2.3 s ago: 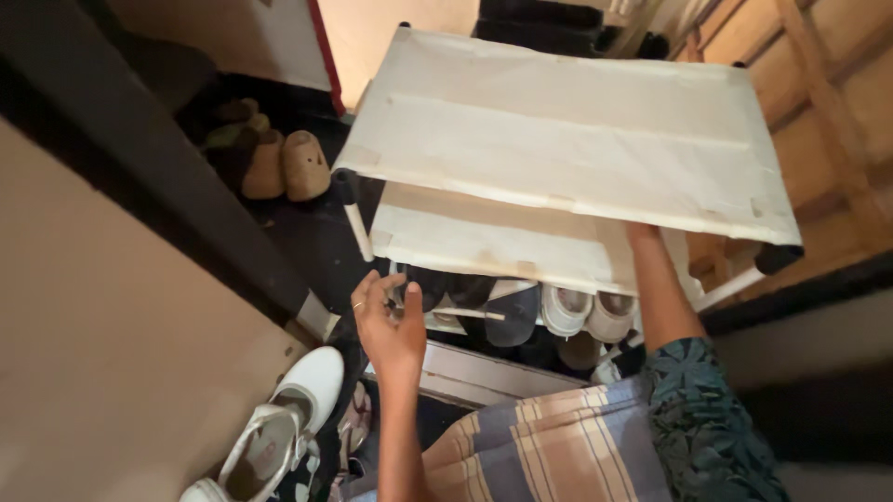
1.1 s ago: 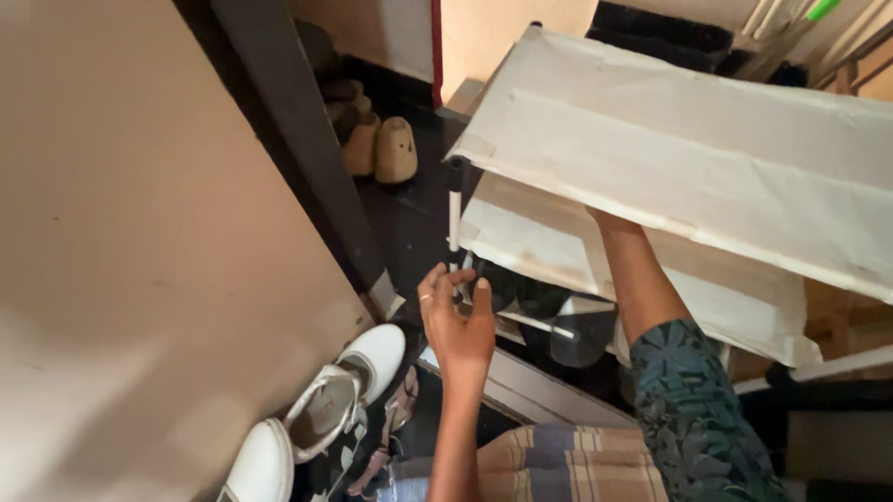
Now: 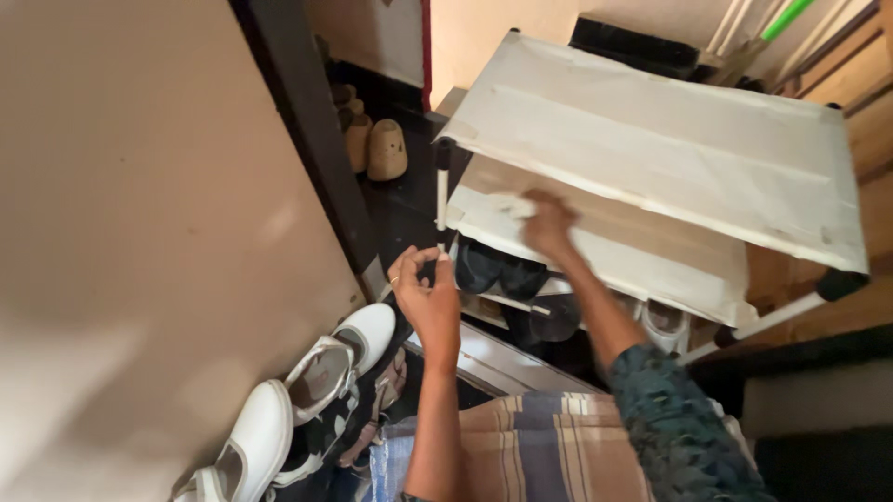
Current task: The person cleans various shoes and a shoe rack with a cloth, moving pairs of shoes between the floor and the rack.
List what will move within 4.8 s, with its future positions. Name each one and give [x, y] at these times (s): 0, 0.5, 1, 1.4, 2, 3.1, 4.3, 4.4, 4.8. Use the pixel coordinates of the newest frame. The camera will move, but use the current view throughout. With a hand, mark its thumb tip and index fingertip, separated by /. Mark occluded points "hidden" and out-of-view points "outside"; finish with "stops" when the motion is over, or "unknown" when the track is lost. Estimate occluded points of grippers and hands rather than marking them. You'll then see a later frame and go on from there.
off-white frayed cleaning cloth: [513, 206] [661, 244] [525, 264] [577, 280] [565, 324] [618, 322] [688, 362] [691, 357] [705, 358]
left hand: [444, 257]/[439, 254] [444, 256]/[439, 253] [447, 263]/[444, 259] [459, 262]/[453, 259] [505, 267]/[499, 263] [515, 250]/[516, 251] [660, 317]/[655, 302] [664, 308]/[655, 299] [673, 287]/[663, 289]
right hand: [524, 224]/[522, 203] [644, 246]/[657, 220] [560, 275]/[556, 245] [597, 293]/[587, 267] [603, 318]/[602, 293] [636, 312]/[638, 292] [719, 313]/[697, 311] [710, 309]/[690, 307] [710, 302]/[724, 277]

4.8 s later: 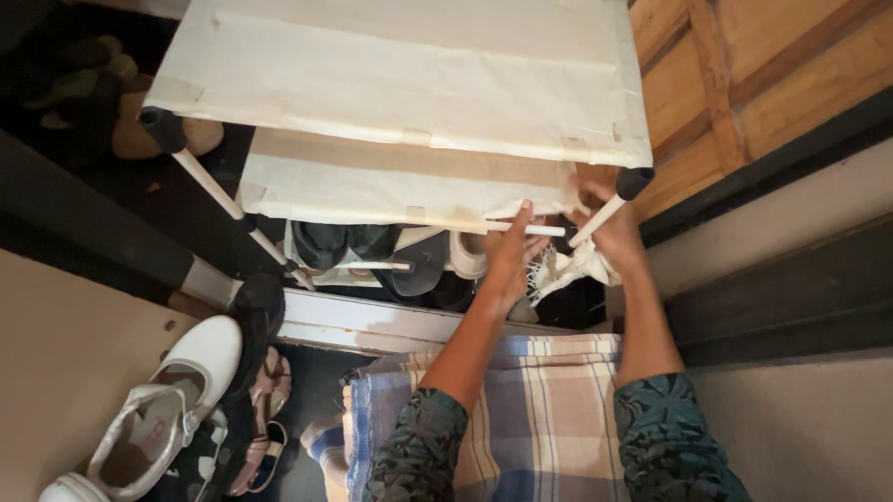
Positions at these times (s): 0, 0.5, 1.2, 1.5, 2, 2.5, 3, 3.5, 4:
off-white frayed cleaning cloth: [573, 268] [571, 265] [589, 263] [586, 248] [603, 227] [468, 235] [462, 211] [243, 176] [220, 192]
left hand: [528, 206]/[525, 208] [533, 226]/[511, 198] [456, 204]/[472, 200] [431, 207]/[421, 215] [359, 204]/[343, 210] [311, 202]/[314, 199] [299, 205]/[303, 198] [217, 275]/[208, 272] [200, 281]/[191, 278]
right hand: [565, 211]/[574, 180] [592, 188]/[590, 177] [587, 190]/[590, 196] [593, 177]/[604, 190] [695, 175]/[692, 184] [447, 220]/[466, 175] [482, 225]/[463, 178] [263, 158]/[281, 128] [221, 165]/[238, 137]

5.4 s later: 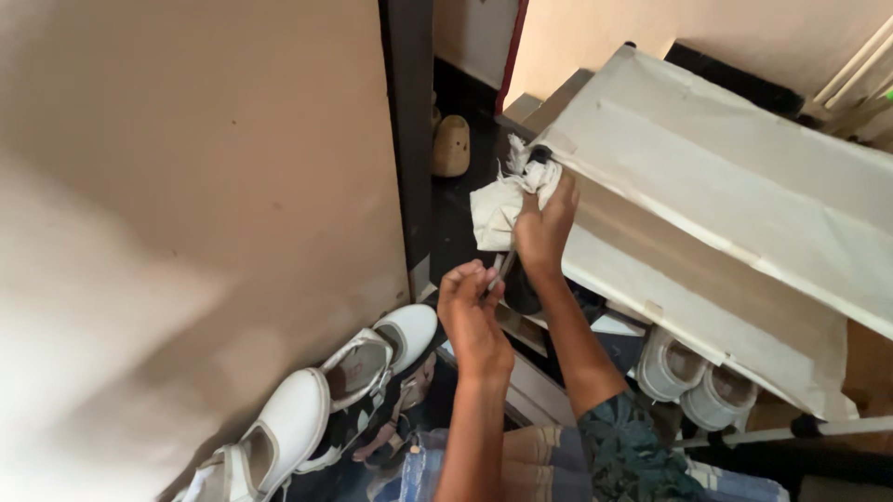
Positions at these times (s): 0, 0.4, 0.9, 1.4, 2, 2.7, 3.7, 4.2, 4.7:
off-white frayed cleaning cloth: [505, 199] [517, 235] [537, 179] [527, 195] [531, 231] [657, 338] [666, 385] [666, 393] [668, 392]
left hand: [475, 276]/[473, 272] [471, 278]/[469, 273] [472, 276]/[469, 272] [475, 278]/[472, 273] [477, 275]/[476, 270] [651, 293]/[652, 267] [704, 259]/[693, 242] [690, 258]/[681, 255] [645, 275]/[621, 265]
right hand: [528, 199]/[547, 182] [522, 244]/[536, 217] [543, 220]/[539, 177] [548, 227]/[555, 183] [552, 252]/[552, 205] [671, 350]/[660, 330] [686, 346]/[678, 325] stops

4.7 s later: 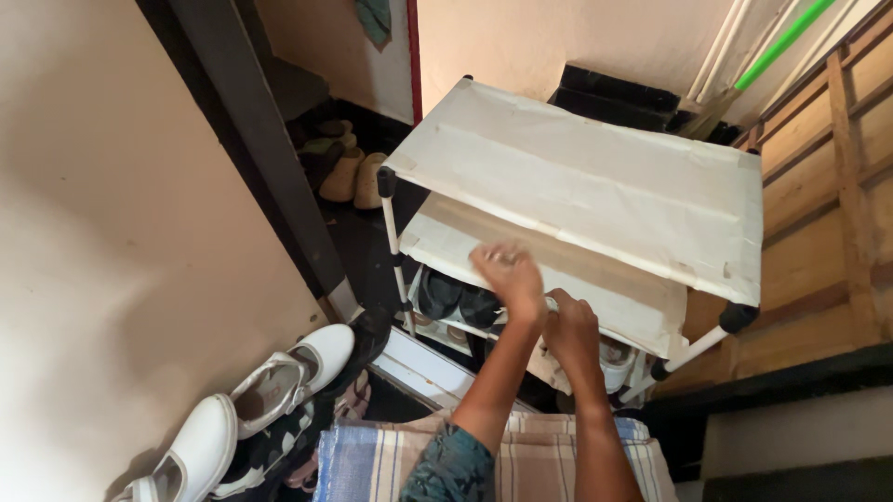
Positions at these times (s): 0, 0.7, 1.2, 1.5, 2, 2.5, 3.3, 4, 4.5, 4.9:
off-white frayed cleaning cloth: [547, 357] [548, 345] [549, 347] [547, 343] [550, 346] [553, 346] [562, 297] [568, 302] [563, 307] [561, 308]
left hand: [520, 257]/[497, 252] [548, 235]/[544, 229] [547, 230]/[538, 217] [552, 231]/[548, 218] [549, 235]/[547, 214] [544, 235]/[544, 220] [541, 234]/[533, 220] [553, 233]/[541, 221] stops
right hand: [554, 313]/[548, 296] [562, 312]/[555, 293] [562, 315]/[554, 296] [560, 316]/[552, 296] [562, 316]/[556, 295] [564, 314]/[556, 294] [577, 278]/[631, 249] [582, 277]/[617, 235] stops

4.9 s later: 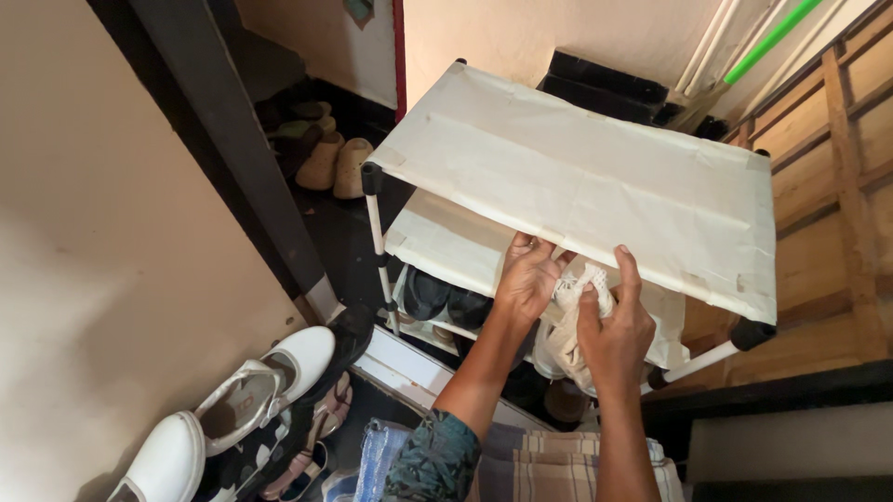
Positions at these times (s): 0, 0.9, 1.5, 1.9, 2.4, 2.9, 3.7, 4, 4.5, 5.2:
off-white frayed cleaning cloth: [568, 322] [567, 328] [567, 330] [577, 333] [574, 361] [625, 345] [642, 338] [637, 341] [629, 358] [582, 376]
left hand: [552, 236]/[541, 221] [549, 244]/[543, 233] [515, 269]/[518, 266] [525, 284]/[520, 280] [544, 280]/[536, 283] [547, 288]/[529, 283] [546, 288]/[532, 284] [543, 288]/[530, 283] [552, 284]/[540, 266] [586, 304]/[582, 287]
right hand: [590, 287]/[626, 247] [594, 291]/[627, 246] [590, 287]/[621, 242] [599, 290]/[635, 246] [622, 303]/[613, 323] [668, 297]/[677, 273] [670, 291]/[673, 274] [666, 293]/[666, 281] [655, 313]/[652, 305] [614, 309]/[611, 308]

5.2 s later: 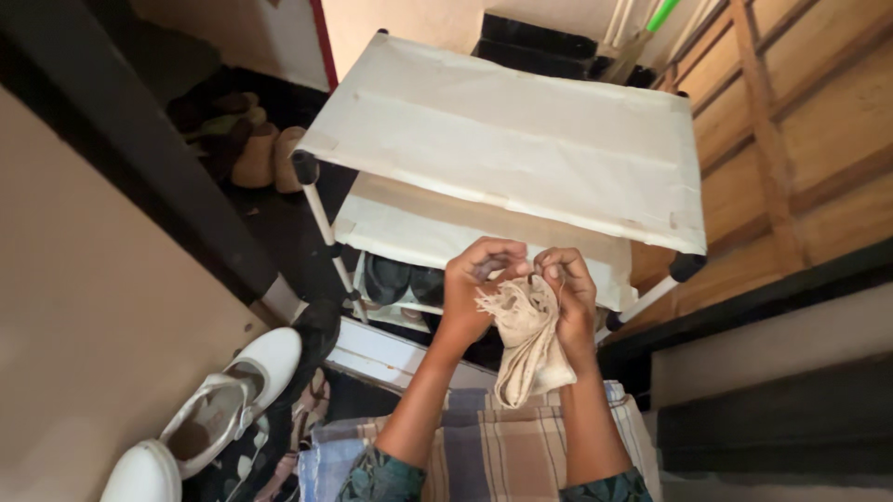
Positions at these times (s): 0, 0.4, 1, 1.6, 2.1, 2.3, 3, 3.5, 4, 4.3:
off-white frayed cleaning cloth: [527, 336] [518, 342] [500, 326] stops
left hand: [523, 267]/[518, 250] [525, 269]/[518, 267] [486, 251]/[485, 245] [497, 266]/[501, 254] [493, 270]/[494, 252] [494, 266]/[493, 251] [494, 270]/[494, 260] [496, 270]/[502, 267] [494, 275]/[501, 270] [497, 269]/[500, 259]
right hand: [550, 267]/[547, 267] [532, 268]/[529, 268] [512, 265]/[510, 252] [505, 266]/[508, 255] [512, 269]/[510, 262] [512, 270]/[511, 260] [516, 274]/[513, 265] [508, 270]/[510, 260] [507, 273]/[510, 267] [511, 271]/[512, 269]

